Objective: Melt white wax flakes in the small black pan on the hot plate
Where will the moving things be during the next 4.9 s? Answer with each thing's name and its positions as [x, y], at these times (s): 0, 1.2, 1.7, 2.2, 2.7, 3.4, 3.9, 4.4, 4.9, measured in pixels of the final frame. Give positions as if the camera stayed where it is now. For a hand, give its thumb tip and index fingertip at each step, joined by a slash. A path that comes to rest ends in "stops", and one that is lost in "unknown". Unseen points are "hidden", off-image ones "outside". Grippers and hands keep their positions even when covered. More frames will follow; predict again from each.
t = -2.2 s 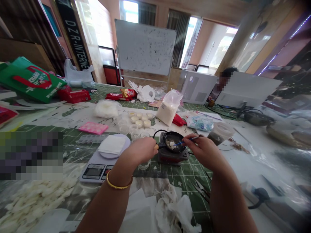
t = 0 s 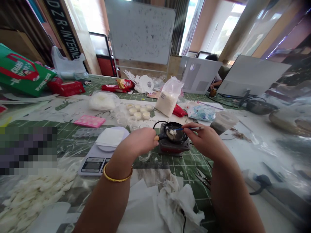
small blue-tipped stirring spatula: [185, 129] [189, 127] [187, 128] [186, 127] [186, 127] [181, 136] [184, 130] [181, 134] [186, 129]

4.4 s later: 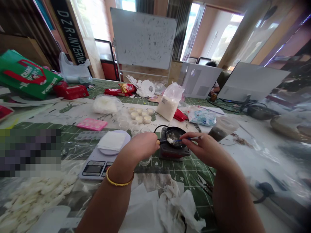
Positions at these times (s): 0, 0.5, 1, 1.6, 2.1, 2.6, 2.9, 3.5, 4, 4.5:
small blue-tipped stirring spatula: [182, 139] [187, 134] [184, 136] [182, 139] [189, 135] [184, 140] [189, 142] [188, 139] [185, 135] [188, 139]

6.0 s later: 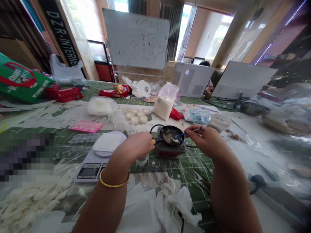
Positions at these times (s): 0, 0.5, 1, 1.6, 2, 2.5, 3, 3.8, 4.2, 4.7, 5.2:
right hand: [189, 130]/[187, 135] [190, 133]/[188, 138] [192, 131]/[190, 138] [189, 130]/[188, 137] [191, 128]/[188, 135] [190, 130]/[188, 137] [190, 129]/[189, 136] [189, 129]/[188, 135] [185, 131]/[183, 135] [184, 133]/[181, 137] [184, 135]/[182, 138]

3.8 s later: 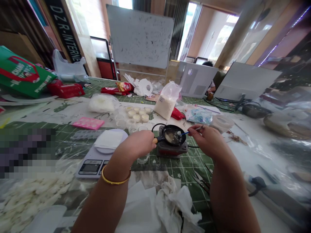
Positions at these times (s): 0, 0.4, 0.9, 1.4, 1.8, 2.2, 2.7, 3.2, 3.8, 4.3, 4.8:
right hand: [192, 129]/[190, 135] [188, 130]/[185, 135] [187, 133]/[183, 136] [187, 134]/[184, 137] [187, 134]/[184, 137] [189, 131]/[186, 134] [190, 132]/[187, 137] [187, 132]/[184, 135] [194, 130]/[192, 136] [190, 130]/[188, 135] [188, 129]/[185, 132]

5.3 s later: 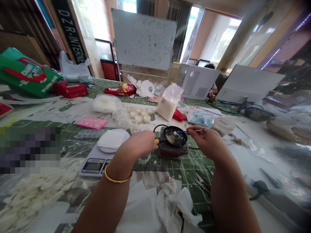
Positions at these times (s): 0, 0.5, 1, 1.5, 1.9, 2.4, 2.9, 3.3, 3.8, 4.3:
small blue-tipped stirring spatula: [187, 131] [184, 133] [185, 133] [186, 135] [182, 135] [186, 136] [183, 136] [185, 133] [188, 138] [188, 133]
right hand: [189, 130]/[186, 132] [187, 132]/[183, 133] [187, 133]/[183, 134] [187, 133]/[184, 135] [186, 134]/[182, 135] [187, 135]/[184, 136] [189, 135]/[185, 137] [188, 133]/[186, 136] [190, 134]/[187, 138] [192, 131]/[190, 134]

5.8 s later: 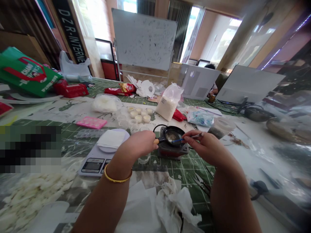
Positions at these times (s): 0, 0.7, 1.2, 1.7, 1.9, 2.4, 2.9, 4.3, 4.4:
small blue-tipped stirring spatula: [183, 139] [181, 138] [181, 138] [187, 138] [187, 136] [189, 138] [187, 139] [190, 138] [192, 137]
right hand: [187, 137]/[184, 139] [184, 136]/[181, 138] [185, 137]/[181, 138] [190, 135]/[188, 140] [190, 135]/[188, 141] [191, 136]/[189, 141] [188, 136]/[186, 140] [196, 134]/[194, 135] [198, 135]/[196, 136]

